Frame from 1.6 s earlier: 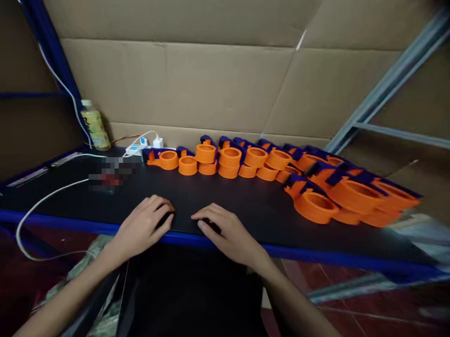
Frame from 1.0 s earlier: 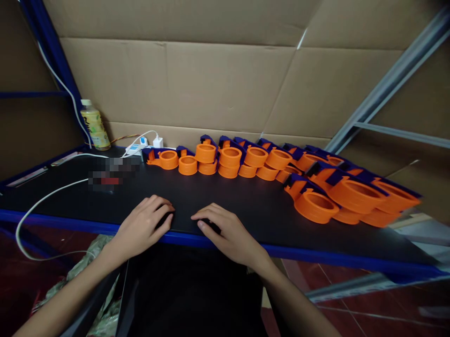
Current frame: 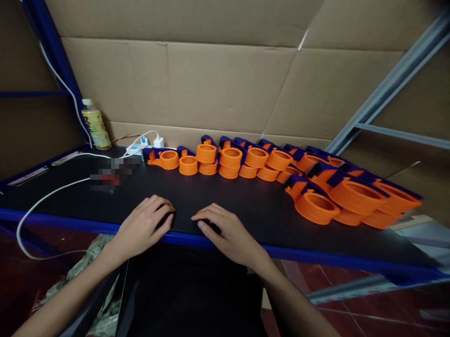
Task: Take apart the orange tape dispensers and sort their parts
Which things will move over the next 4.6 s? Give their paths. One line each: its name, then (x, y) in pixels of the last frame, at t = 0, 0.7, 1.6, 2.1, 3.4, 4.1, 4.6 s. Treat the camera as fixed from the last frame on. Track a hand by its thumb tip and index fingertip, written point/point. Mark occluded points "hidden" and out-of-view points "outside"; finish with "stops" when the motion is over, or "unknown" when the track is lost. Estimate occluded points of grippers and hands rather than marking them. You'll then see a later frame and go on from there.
orange tape dispenser body: (166, 159) (166, 159) (158, 154) (171, 205) (188, 232) (139, 246) (138, 249)
blue plastic cover plate: hidden hidden hidden (178, 188) (185, 200) (177, 201) (159, 192)
small blue end cap: hidden hidden hidden (154, 179) (171, 194) (136, 193) (138, 195)
left hand: (171, 217)/(174, 212) (171, 217)/(174, 212) (169, 214)/(176, 207) (143, 178)/(163, 185) (172, 200)/(176, 196) (122, 190)/(158, 190) (126, 190)/(153, 197)
right hand: (201, 222)/(192, 220) (200, 222)/(192, 221) (166, 159)/(165, 159) (170, 236)/(173, 228) (198, 199)/(189, 199) (178, 189)/(178, 185) (163, 186)/(170, 183)

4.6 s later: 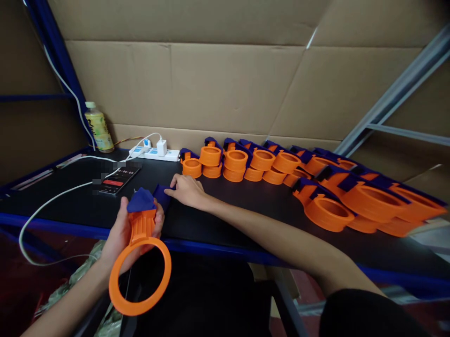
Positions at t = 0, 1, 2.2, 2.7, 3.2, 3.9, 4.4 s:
orange tape dispenser body: (141, 259) (207, 271) (194, 275) (193, 273) (200, 273) (197, 270) (207, 256)
small blue end cap: (141, 200) (207, 210) hidden (224, 206) stops
serrated metal blade: hidden (195, 202) (201, 207) (249, 214) (250, 214) stops
black plastic roller: hidden (195, 207) (198, 211) (199, 210) (200, 209) (243, 205) (242, 200)
left hand: (129, 196)/(156, 202) (203, 205)/(199, 215) (207, 213)/(205, 216) (206, 209)/(204, 211) (207, 209)/(203, 215) (205, 207)/(206, 208) (199, 204)/(200, 205)
right hand: (166, 190)/(173, 186) (213, 221)/(209, 210) (209, 207)/(208, 211) (255, 216)/(254, 215) (208, 218)/(199, 206) (248, 207)/(242, 202) (242, 198)/(232, 193)

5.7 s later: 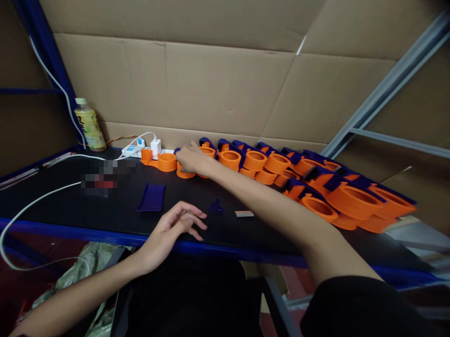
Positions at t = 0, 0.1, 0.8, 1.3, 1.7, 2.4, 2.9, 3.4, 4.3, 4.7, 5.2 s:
orange tape dispenser body: (182, 169) (182, 169) (172, 144) (187, 223) (195, 265) (191, 269) (193, 294) (190, 286) (196, 264) (215, 263) (191, 265)
blue plastic cover plate: hidden hidden (178, 129) (206, 193) (201, 216) (203, 215) (167, 191) (151, 195) stops
small blue end cap: hidden hidden (167, 123) (166, 186) (187, 210) (172, 215) (187, 245) (185, 232) (190, 207) (204, 199) (206, 200)
left hand: (193, 215)/(201, 213) (193, 215)/(201, 214) (181, 205)/(192, 199) (167, 190)/(187, 192) (190, 215)/(192, 211) (177, 209)/(190, 205) (187, 241)/(202, 222) (186, 229)/(202, 221) (181, 201)/(188, 206) (192, 197)/(193, 208) (192, 200)/(197, 207)

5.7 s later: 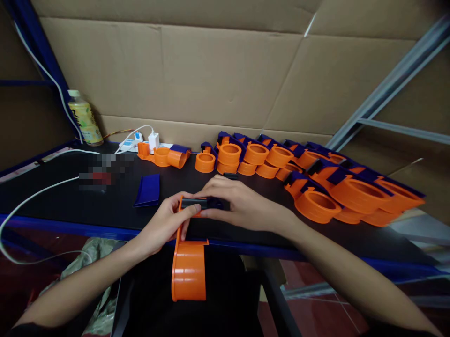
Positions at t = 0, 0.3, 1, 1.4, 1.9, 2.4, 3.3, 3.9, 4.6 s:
orange tape dispenser body: (188, 260) (182, 261) (184, 258) (214, 244) (236, 188) (234, 166) (150, 157) (150, 158) (150, 161)
black plastic roller: (195, 202) (218, 182) (230, 179) stops
left hand: (201, 202)/(201, 204) (193, 196)/(198, 201) (185, 196)/(189, 197) (185, 194)/(197, 189) (201, 220)/(212, 220) (187, 208)/(193, 204) (190, 214)/(195, 211) (178, 204)/(180, 192) (165, 208)/(163, 208)
right hand: (207, 206)/(194, 196) (226, 188)/(216, 179) (238, 180)/(239, 178) (226, 277)/(218, 222) (243, 206)/(242, 177) (240, 183)/(240, 155) (151, 164)/(149, 153) (157, 161)/(153, 157) (155, 165)/(154, 164)

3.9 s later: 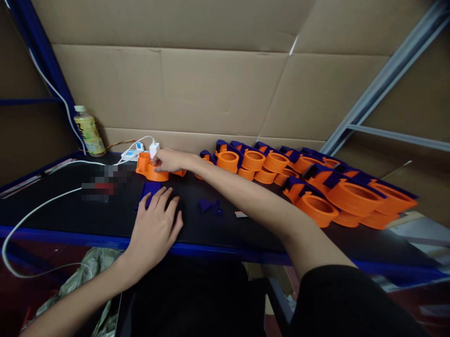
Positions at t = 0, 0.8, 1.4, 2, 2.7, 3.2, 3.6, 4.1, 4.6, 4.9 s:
orange tape dispenser body: (181, 171) (180, 169) (180, 167) (177, 163) (201, 273) (210, 293) (200, 295) (168, 289) (172, 310) (171, 310)
blue plastic cover plate: (149, 190) (144, 196) (146, 193) (146, 196) (145, 201) (145, 201) (145, 201) (145, 201) (145, 201) hidden
blue plastic cover plate: hidden hidden (177, 155) (182, 142) (194, 228) (209, 237) (245, 237) (267, 190) (149, 194) (146, 200)
small blue end cap: hidden hidden hidden (147, 127) (175, 218) (192, 228) (181, 231) (173, 225) (196, 265) (196, 265)
left hand: (179, 212)/(181, 200) (167, 216)/(165, 216) (155, 214)/(156, 205) (125, 181)/(149, 174) (189, 217)/(183, 215) (199, 231)/(195, 230) (191, 229)/(195, 220) (181, 219)/(196, 219) (195, 261)/(216, 246) (195, 260)/(217, 247)
right hand: (159, 170)/(154, 167) (157, 175)/(155, 173) (180, 174)/(177, 157) (190, 188)/(178, 142) (208, 231)/(203, 234) (219, 241)/(215, 245) (228, 210)/(224, 211) (257, 175)/(254, 164) (153, 180)/(155, 171) (150, 185)/(154, 174)

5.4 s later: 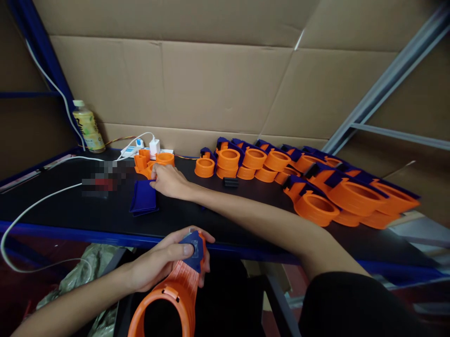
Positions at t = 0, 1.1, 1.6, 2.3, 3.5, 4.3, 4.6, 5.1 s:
orange tape dispenser body: (169, 301) (208, 259) (203, 246) (201, 253) (200, 257) (202, 252) (207, 231) (194, 168)
small blue end cap: (193, 250) (209, 198) (212, 193) (214, 201) stops
serrated metal blade: hidden (184, 197) (193, 190) (237, 199) hidden (243, 211) stops
black plastic roller: hidden (192, 201) (198, 196) (201, 201) (204, 205) (233, 188) (232, 189) hidden
left hand: (192, 243)/(214, 239) (190, 198)/(199, 208) (197, 191)/(202, 202) (203, 199)/(206, 200) (206, 204)/(208, 204) (200, 199)/(202, 201) (188, 192)/(192, 190) (165, 181)/(186, 177)
right hand: (155, 182)/(153, 179) (224, 194)/(214, 181) (216, 190)/(208, 188) (244, 198)/(241, 200) (225, 212)/(214, 199) (237, 188)/(234, 184) (231, 236)/(215, 201) (193, 185)/(192, 160)

